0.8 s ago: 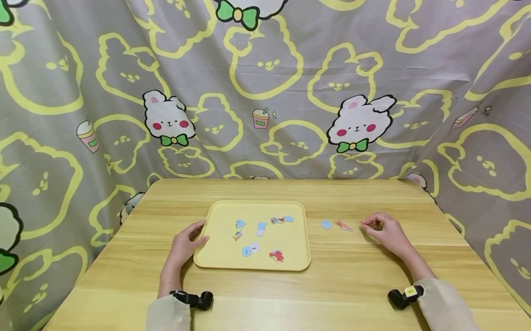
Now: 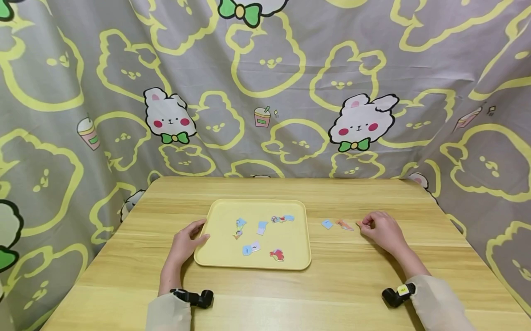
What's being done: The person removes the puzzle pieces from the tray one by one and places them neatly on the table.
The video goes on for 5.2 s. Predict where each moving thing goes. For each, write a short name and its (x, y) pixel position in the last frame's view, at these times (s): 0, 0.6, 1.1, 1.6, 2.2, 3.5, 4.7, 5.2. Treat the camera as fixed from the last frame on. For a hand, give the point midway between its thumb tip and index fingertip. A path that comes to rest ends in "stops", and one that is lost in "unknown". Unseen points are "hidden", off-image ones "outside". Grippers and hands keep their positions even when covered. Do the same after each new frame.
right hand: (366, 227) (364, 226) (356, 227) (334, 232) (311, 240) (278, 258) stops

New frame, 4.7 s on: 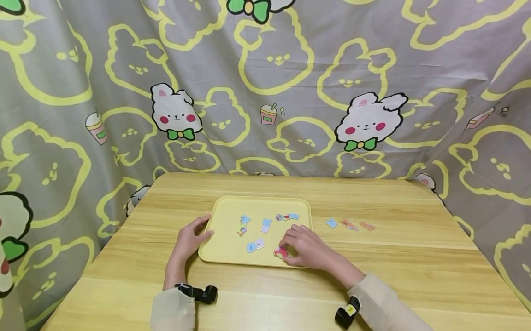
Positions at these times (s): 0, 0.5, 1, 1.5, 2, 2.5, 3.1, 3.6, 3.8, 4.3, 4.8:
red puzzle piece: (281, 252) (281, 249) (283, 244) (289, 241) (302, 237) (318, 232) (335, 228) (348, 226) (352, 226) (362, 225) (374, 224)
right hand: (282, 256) (282, 254) (283, 249) (289, 246) (302, 241) (318, 236) (335, 233) (348, 231) (352, 231) (363, 229) (375, 229)

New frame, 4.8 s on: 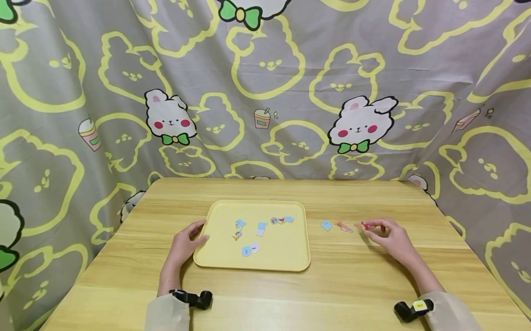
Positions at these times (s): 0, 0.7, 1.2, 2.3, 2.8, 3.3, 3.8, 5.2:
red puzzle piece: (368, 225) (381, 226) (387, 226) (384, 229) (381, 228) (379, 228) (378, 228) hidden
right hand: (369, 230) (382, 229) (388, 230) (386, 232) (384, 232) (382, 233) (382, 232) (362, 224)

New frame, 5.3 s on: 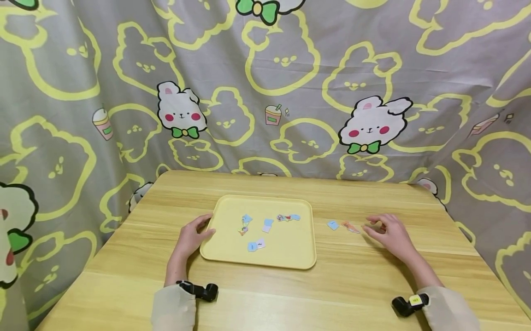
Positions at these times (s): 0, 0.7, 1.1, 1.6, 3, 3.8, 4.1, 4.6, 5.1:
right hand: (368, 225) (345, 221) (332, 220) (318, 219) (296, 220) stops

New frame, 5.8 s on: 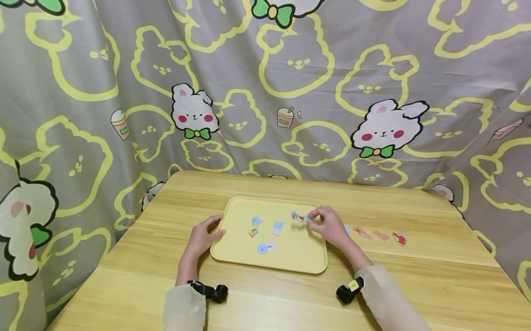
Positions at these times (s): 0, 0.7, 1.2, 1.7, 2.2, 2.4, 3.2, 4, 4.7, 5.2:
long blue puzzle piece with red and white figure: (302, 217) (310, 222) (316, 225) (324, 228) (334, 233) (337, 235) (349, 242) (349, 245) stops
right hand: (309, 222) (317, 226) (323, 230) (333, 234) (342, 239) (346, 241) (357, 248) stops

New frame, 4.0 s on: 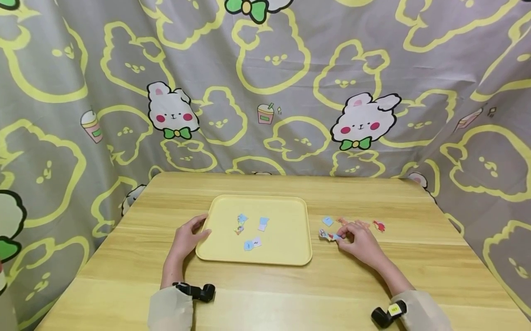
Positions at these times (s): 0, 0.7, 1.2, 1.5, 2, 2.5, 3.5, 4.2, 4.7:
right hand: (340, 241) (340, 241) (339, 241) (339, 241) (337, 240) (331, 238) (304, 239) (283, 242) (272, 244)

